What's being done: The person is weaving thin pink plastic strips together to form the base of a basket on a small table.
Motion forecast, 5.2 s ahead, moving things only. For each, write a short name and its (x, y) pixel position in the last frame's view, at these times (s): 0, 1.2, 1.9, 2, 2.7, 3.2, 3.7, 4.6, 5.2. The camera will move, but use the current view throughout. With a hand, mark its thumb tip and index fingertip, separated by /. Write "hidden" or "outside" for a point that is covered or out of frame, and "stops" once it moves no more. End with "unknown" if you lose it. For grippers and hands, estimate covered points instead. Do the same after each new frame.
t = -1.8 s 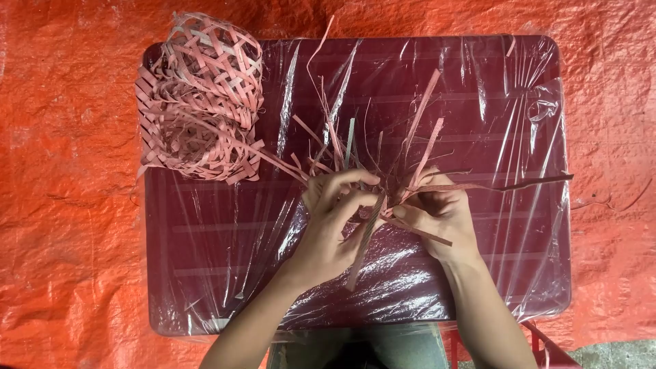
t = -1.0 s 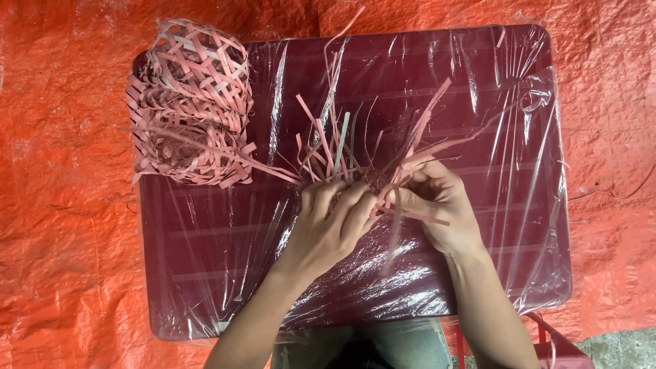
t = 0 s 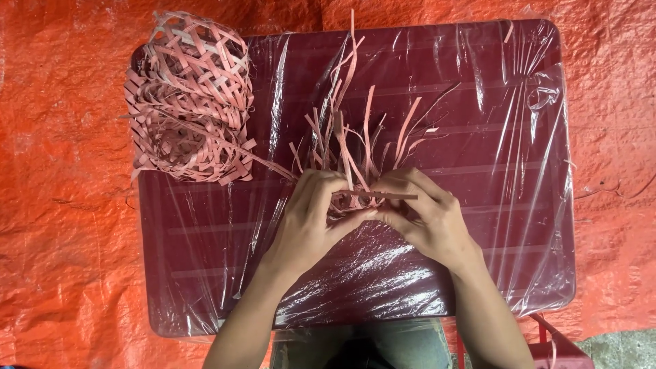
left hand: (369, 211)/(347, 190) (387, 227)/(385, 213) (343, 192)/(354, 190) (341, 187)/(350, 183) (346, 196)/(354, 193) (366, 210)/(369, 182) (361, 206)/(362, 182) (367, 205)/(365, 182) (368, 209)/(359, 186)
right hand: (370, 212)/(371, 189) (408, 206)/(402, 196) (425, 183)/(408, 184) (424, 189)/(408, 189) (396, 181)/(396, 183) (404, 177)/(408, 188) (388, 180)/(393, 185) (379, 191)/(387, 174) (383, 193)/(404, 168)

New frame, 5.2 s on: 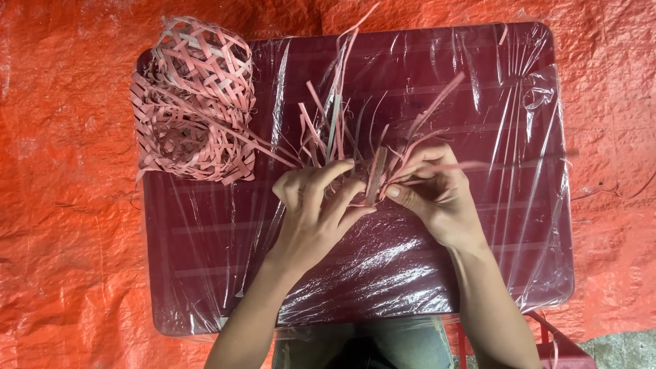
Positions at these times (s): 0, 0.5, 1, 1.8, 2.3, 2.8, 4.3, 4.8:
partly woven pink basket with loose strips: (356, 182) (361, 181) (355, 189) (350, 193) (352, 201) (351, 201) (368, 184) (368, 188)
left hand: (369, 206)/(361, 183) (368, 203)/(364, 182) (336, 194)/(340, 180) (338, 208)/(362, 198) (337, 201)/(347, 199) (334, 197)/(341, 198) (369, 203)/(361, 182) (373, 210)/(374, 187)
right hand: (384, 189)/(405, 165) (389, 187)/(417, 160) (382, 201)/(403, 173) (367, 214)/(380, 197) (369, 214)/(384, 191) (384, 211)/(397, 186) (398, 180)/(411, 160) (386, 194)/(404, 170)

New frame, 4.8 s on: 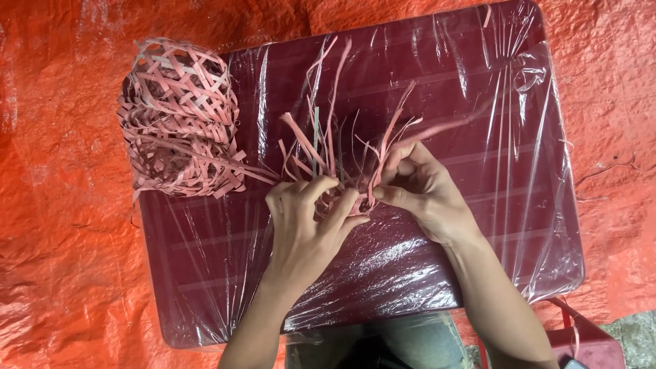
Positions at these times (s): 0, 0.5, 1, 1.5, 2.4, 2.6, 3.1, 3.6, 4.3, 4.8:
partly woven pink basket with loose strips: (352, 190) (341, 196) (330, 203) (325, 204) (334, 199) (335, 197) (349, 186) (353, 186) (361, 187) (354, 188)
left hand: (360, 211)/(357, 188) (333, 203)/(337, 176) (339, 226)/(353, 193) (351, 228)/(352, 226) (349, 206)/(359, 194) (337, 210)/(361, 190) (370, 211)/(365, 183) (369, 207)/(359, 193) (363, 215)/(354, 187) (364, 211)/(365, 185)
right hand: (369, 195)/(386, 169) (358, 223)/(356, 213) (351, 228)/(350, 220) (353, 225)/(348, 219) (358, 223)/(350, 210) (359, 215)/(353, 200) (375, 193)/(380, 182) (368, 201)/(378, 188) (407, 188)/(410, 175) (381, 189)/(381, 196)

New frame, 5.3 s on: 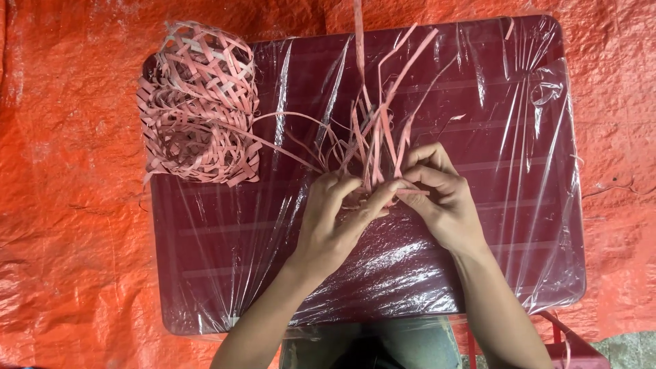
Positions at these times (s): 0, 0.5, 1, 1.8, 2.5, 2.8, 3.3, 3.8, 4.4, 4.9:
partly woven pink basket with loose strips: (369, 182) (373, 185) (380, 187) (376, 181) (370, 183) (373, 188) (369, 187) (366, 189) (350, 180) (356, 176)
left hand: (384, 205)/(393, 184) (381, 207)/(386, 197) (385, 209)/(375, 187) (383, 202)/(384, 185) (372, 198)/(390, 196) (372, 210)/(385, 208) (371, 210)/(386, 210) (371, 218)/(378, 210) (351, 204)/(347, 186) (364, 206)/(369, 195)
right hand: (393, 187)/(392, 192) (406, 193)/(397, 197) (418, 179)/(411, 195) (408, 179)/(406, 188) (388, 189)/(392, 180) (402, 211)/(401, 208) (399, 203)/(408, 199) (418, 227)/(416, 219) (405, 185)/(392, 197) (391, 189)/(395, 174)

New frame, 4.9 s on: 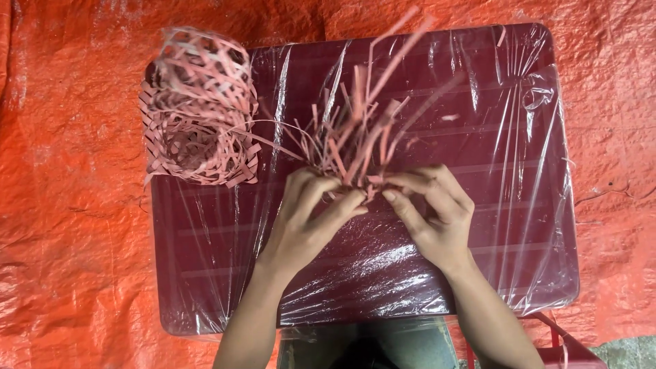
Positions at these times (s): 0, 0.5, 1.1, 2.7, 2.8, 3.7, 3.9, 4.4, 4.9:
partly woven pink basket with loose strips: (352, 177) (360, 182) (354, 190) (302, 193) (306, 197) (327, 200) (336, 199) (347, 205) (345, 207)
left hand: (360, 207)/(364, 195) (370, 209)/(372, 177) (363, 217)/(360, 205) (245, 163)/(304, 117) (243, 159)/(303, 116) (274, 178)/(332, 155) (277, 173)/(330, 155) (279, 192)/(313, 182) (283, 199)/(313, 192)
right hand: (386, 190)/(389, 175) (382, 193)/(383, 194) (373, 203)/(368, 207) (366, 213)/(350, 215) (358, 229)/(365, 229) (385, 192)/(390, 193) (389, 191)/(388, 185) (393, 191)/(387, 200) (396, 183)/(381, 173)

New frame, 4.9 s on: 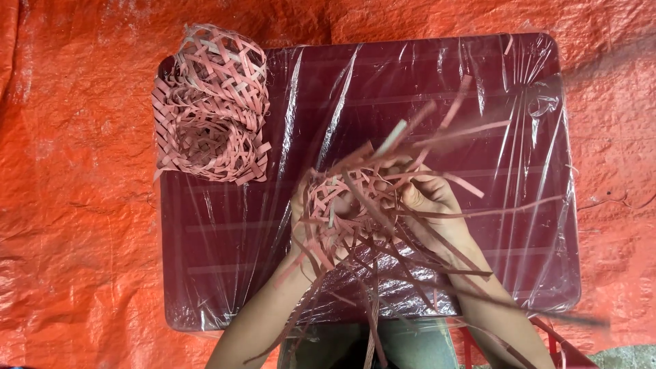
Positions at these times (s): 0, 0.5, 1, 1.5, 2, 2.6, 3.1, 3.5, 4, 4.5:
partly woven pink basket with loose strips: (350, 209) (349, 213) (349, 216) (353, 217) (364, 219) (368, 220) (355, 207) (351, 207) (356, 215) (365, 224)
left hand: (286, 200)/(316, 194) (287, 204)/(313, 200) (286, 206)/(311, 204) (287, 208)/(309, 209) (290, 210)/(309, 213) (295, 207)/(312, 212) (315, 173)/(336, 186) (317, 170)/(339, 185) (340, 215)/(329, 183) (369, 248)/(354, 195)
right hand: (404, 186)/(388, 176) (404, 181)/(392, 181) (407, 193)/(397, 186) (405, 196)/(400, 194) (405, 195)/(412, 190) (397, 194)/(394, 183) (426, 178)/(403, 179) (403, 176)/(400, 177) (409, 180)/(410, 175) (389, 204)/(391, 175)

